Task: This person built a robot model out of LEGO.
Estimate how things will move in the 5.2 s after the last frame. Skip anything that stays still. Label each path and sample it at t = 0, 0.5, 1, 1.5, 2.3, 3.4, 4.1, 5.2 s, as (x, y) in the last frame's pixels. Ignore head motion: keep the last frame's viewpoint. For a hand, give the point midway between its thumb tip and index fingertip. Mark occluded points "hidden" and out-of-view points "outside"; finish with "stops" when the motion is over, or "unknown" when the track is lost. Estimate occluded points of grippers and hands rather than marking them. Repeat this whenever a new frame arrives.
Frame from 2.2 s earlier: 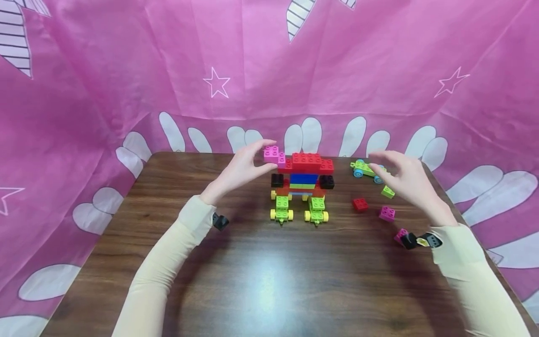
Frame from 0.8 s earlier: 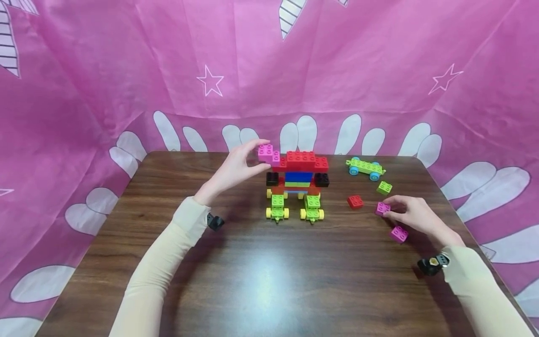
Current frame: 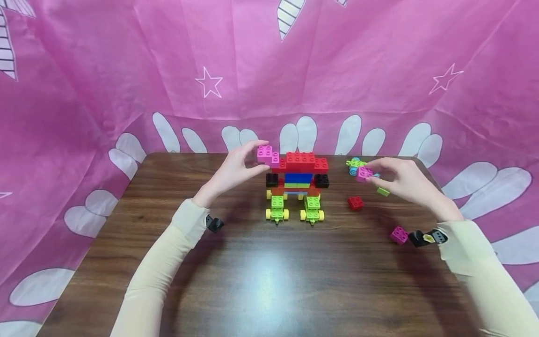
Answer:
pink square brick: (365, 174) (342, 160) (331, 157) (329, 158) stops
right hand: (375, 175) (351, 161) (339, 157) (337, 159) stops

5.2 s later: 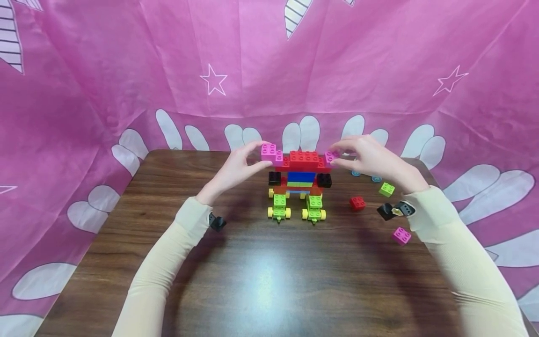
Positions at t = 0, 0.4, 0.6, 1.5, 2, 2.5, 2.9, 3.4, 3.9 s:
pink square brick: (402, 235) (402, 235) (402, 235) (402, 233) (402, 231) (393, 207) (379, 180) (363, 163) (355, 152)
left hand: (276, 154) (275, 154) (276, 154) (275, 155) (274, 155) (276, 153) (287, 149) (320, 143) (342, 155)
right hand: (337, 158) (350, 159) (364, 172) (406, 234) (408, 236) (396, 212) (382, 185) (366, 165) (357, 156)

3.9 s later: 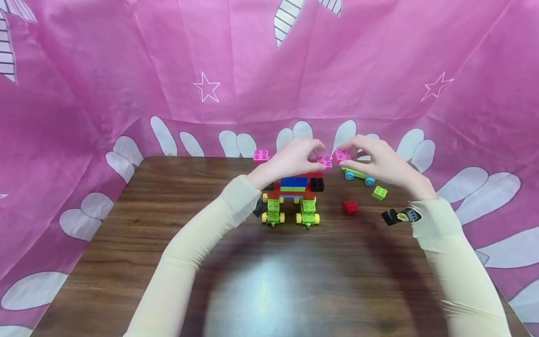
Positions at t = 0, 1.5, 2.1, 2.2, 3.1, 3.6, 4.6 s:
pink square brick: (343, 156) (331, 156) (330, 154) (330, 155) (328, 155) stops
right hand: (347, 159) (338, 158) stops

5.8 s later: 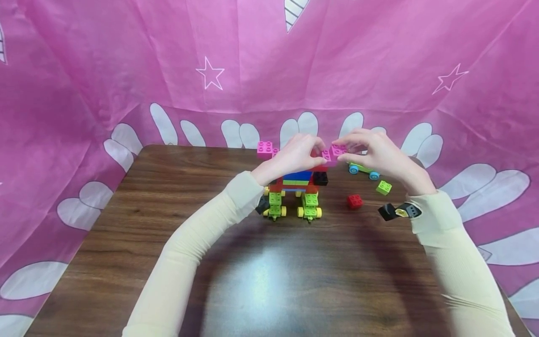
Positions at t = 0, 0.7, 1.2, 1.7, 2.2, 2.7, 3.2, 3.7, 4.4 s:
left hand: (334, 156) (334, 157) (334, 157) (334, 157) (334, 157) (334, 157) (334, 154) (301, 141) (279, 148)
right hand: (343, 152) (347, 152) (346, 152) (346, 152) (345, 153) (347, 151) (350, 152) (352, 150) (361, 179)

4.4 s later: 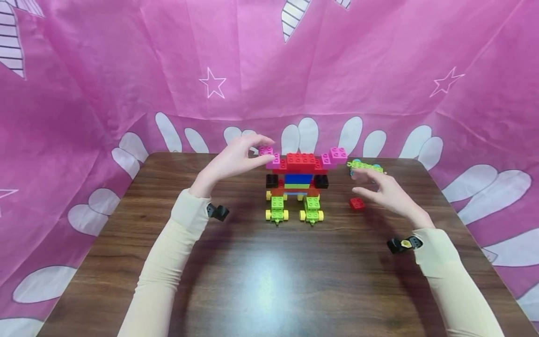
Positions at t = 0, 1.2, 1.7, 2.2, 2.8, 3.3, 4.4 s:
red square brick: (356, 203) (356, 203) (359, 199) (363, 189) (366, 169) (351, 155) (306, 150)
right hand: (360, 181) (364, 204) (368, 200) (371, 191) (376, 172) (360, 158) (313, 151)

